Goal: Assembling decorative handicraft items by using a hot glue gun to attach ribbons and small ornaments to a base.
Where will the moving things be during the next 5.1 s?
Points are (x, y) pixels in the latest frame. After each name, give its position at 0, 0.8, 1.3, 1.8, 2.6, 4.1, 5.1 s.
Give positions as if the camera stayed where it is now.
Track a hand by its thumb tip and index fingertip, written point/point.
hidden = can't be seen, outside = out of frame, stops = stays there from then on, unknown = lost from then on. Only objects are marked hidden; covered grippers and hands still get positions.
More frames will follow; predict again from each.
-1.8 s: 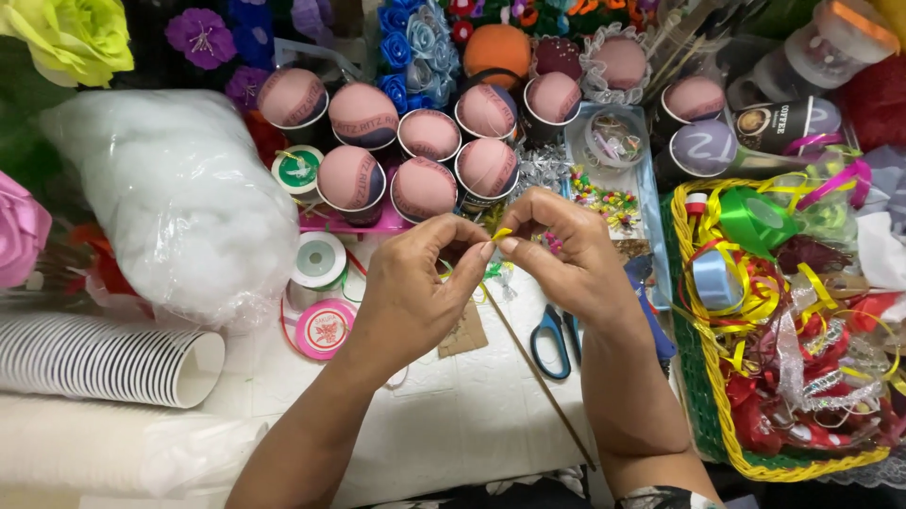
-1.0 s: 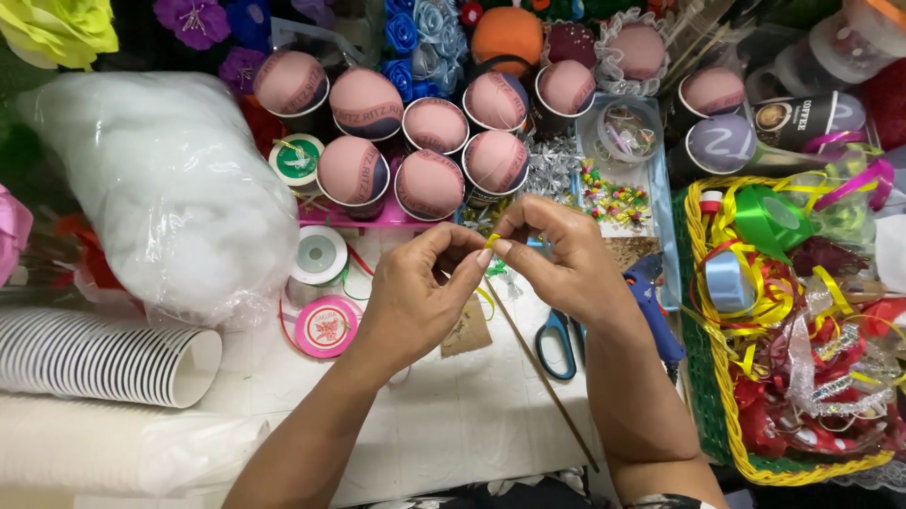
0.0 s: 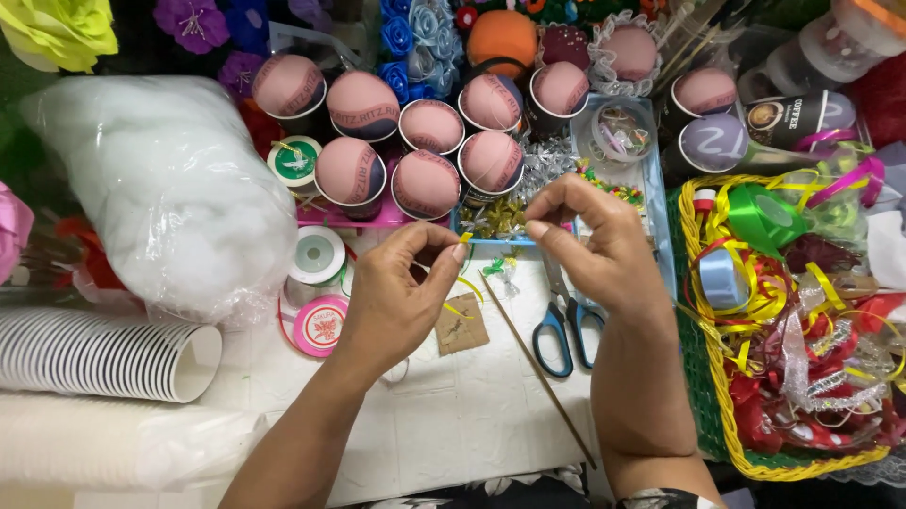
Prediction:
narrow yellow ribbon: (464, 239) (443, 224) (437, 229) (433, 233) (473, 254) (471, 309) (466, 233)
thin needle with thread: hidden hidden hidden hidden (486, 221) (478, 226) (478, 198)
left hand: (457, 248)/(462, 250) (439, 234)/(445, 238) (431, 241)/(438, 240) (428, 245)/(435, 200) (475, 271)/(482, 273) (483, 251)/(489, 251) (484, 260)/(484, 268)
right hand: (532, 223)/(529, 217) (540, 201)/(533, 192) (466, 257)/(448, 221) (522, 231)/(490, 226) (536, 204)/(507, 185) (487, 278)/(482, 279) (493, 270)/(494, 277)

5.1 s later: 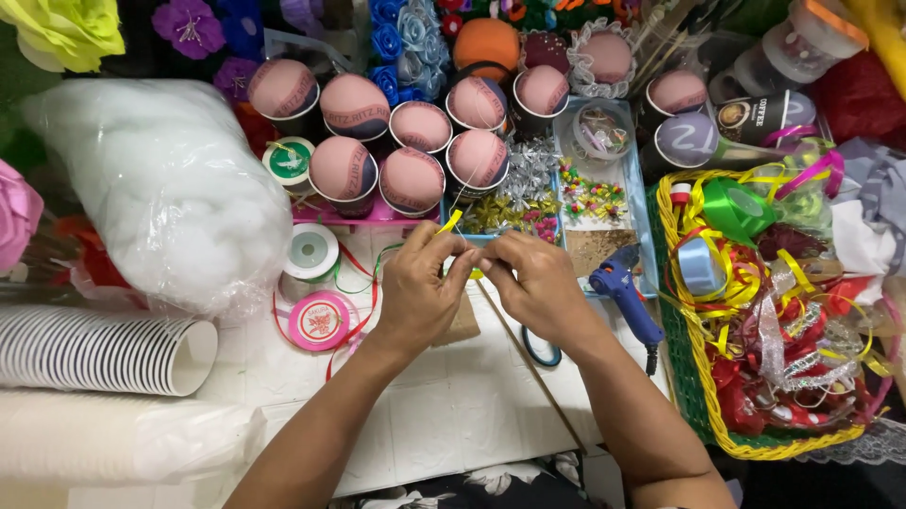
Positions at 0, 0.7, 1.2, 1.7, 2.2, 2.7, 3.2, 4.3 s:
narrow yellow ribbon: (453, 223) (460, 250) (460, 241) (459, 242) (459, 240) (456, 239) (450, 242) (438, 219)
right hand: (480, 258)/(481, 265) (479, 252)/(479, 265) (481, 256)/(489, 262) (499, 245)/(485, 260) (489, 250)/(486, 262) (494, 250)/(489, 255) (486, 251)/(485, 246) (488, 249)/(478, 255)

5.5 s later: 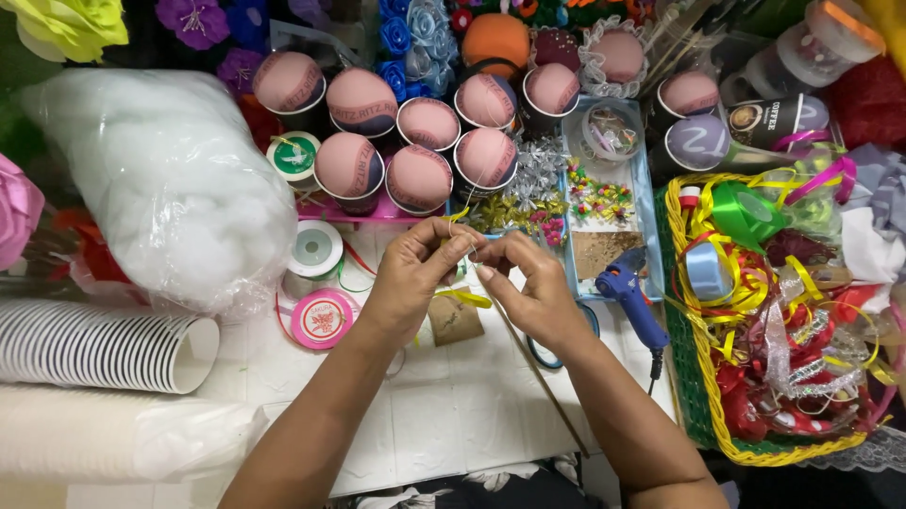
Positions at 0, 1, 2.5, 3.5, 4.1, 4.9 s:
narrow yellow ribbon: (462, 269) (464, 287) (473, 226) (463, 244) (455, 251) (463, 250)
left hand: (469, 236)/(472, 238) (466, 235)/(466, 237) (486, 252)/(485, 246) (468, 234)/(468, 232) (450, 219)/(449, 218) (457, 230)/(457, 225)
right hand: (481, 269)/(476, 260) (486, 287)/(483, 289) (507, 243)/(500, 242) (490, 261)/(487, 274) (477, 248)/(473, 257) (479, 244)/(484, 249)

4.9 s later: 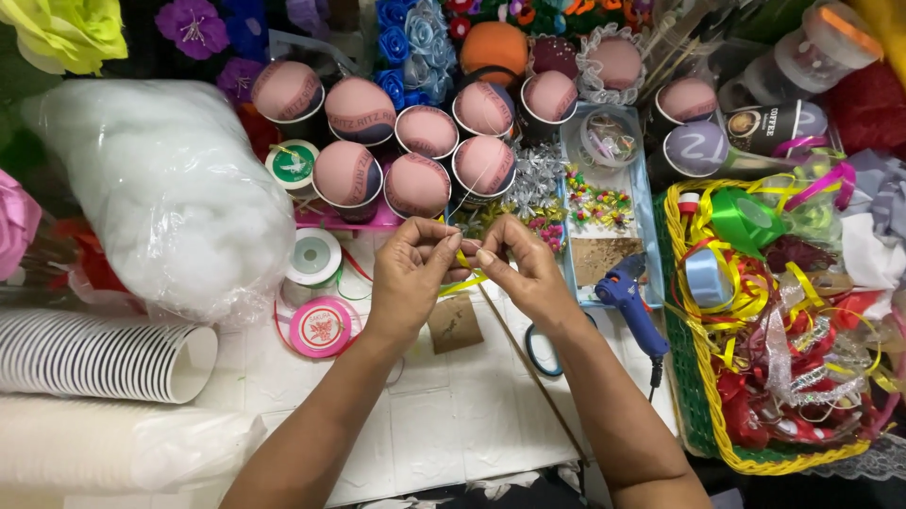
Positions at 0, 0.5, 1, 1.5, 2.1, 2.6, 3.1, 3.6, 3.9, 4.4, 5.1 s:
narrow yellow ribbon: (462, 259) (461, 265) (458, 266) (453, 263) (436, 252) (420, 227) (418, 226) (440, 253) (438, 257) (440, 251) (474, 249)
left hand: (456, 238)/(455, 233) (460, 242)/(457, 236) (460, 242)/(458, 237) (461, 242)/(457, 239) (432, 224)/(426, 228) (425, 219)/(418, 224) (425, 220)/(419, 224) (441, 231)/(438, 235) (431, 225)/(425, 229) (455, 249)/(448, 233) (474, 274)/(468, 221)
right hand: (478, 253)/(483, 258) (474, 253)/(483, 253) (475, 252)/(479, 235) (483, 250)/(481, 258) (500, 258)/(494, 268) (510, 262)/(502, 272) (523, 243)/(510, 255) (480, 267)/(482, 272) (494, 267)/(493, 284) (557, 220)/(550, 231) (534, 239)/(518, 230)

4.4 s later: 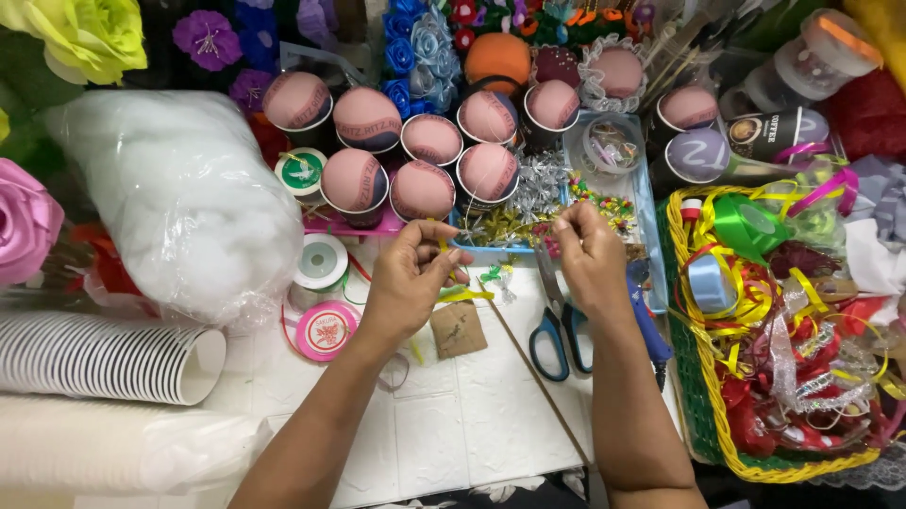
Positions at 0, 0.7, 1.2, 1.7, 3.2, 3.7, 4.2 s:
narrow yellow ribbon: (444, 254) (478, 252) (501, 278) (496, 243) (481, 223) (470, 230) (499, 227)
left hand: (460, 253)/(453, 237) (478, 277)/(473, 225) (498, 293)/(495, 238) (499, 255)/(504, 253) (477, 220)/(487, 219) (470, 213)/(483, 215) (488, 229)/(500, 228)
right hand: (561, 225)/(553, 235) (538, 242)/(522, 233) (511, 262)/(509, 268) (500, 235)/(495, 235) (507, 227)/(482, 217) (506, 226)/(480, 203) (509, 224)/(499, 216)

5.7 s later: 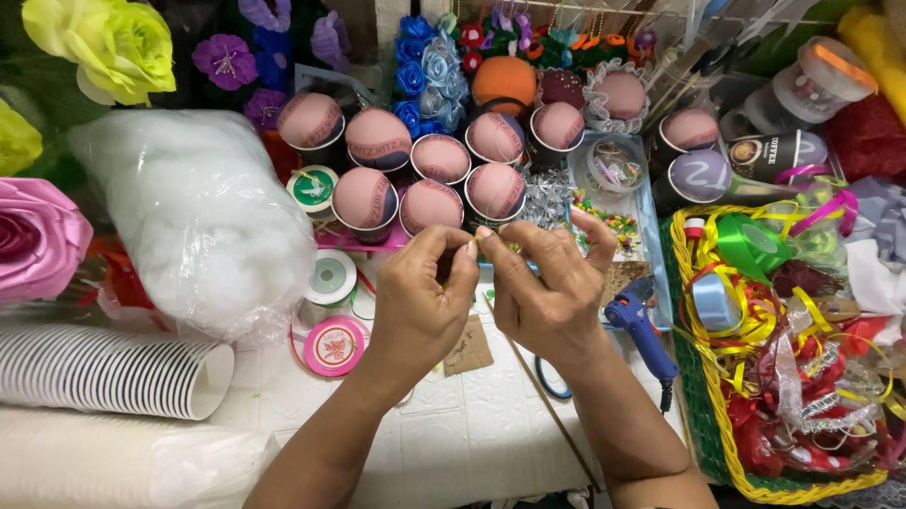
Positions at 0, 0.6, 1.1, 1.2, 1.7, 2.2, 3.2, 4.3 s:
narrow yellow ribbon: (474, 243) (482, 244) (499, 244) (498, 246) (507, 252) (501, 247) stops
left hand: (467, 243)/(477, 250) (468, 233)/(481, 251) (494, 246)/(499, 254) (493, 248)/(497, 255) (506, 258)/(507, 252) (492, 254)/(500, 252) (482, 240)/(490, 246) (488, 253)/(493, 252)
right hand: (503, 250)/(477, 240) (506, 248)/(483, 234) (512, 247)/(497, 241) (511, 247)/(496, 243) (524, 246)/(515, 247) (511, 243)/(507, 258) (510, 248)/(493, 230) (506, 244)/(498, 255)

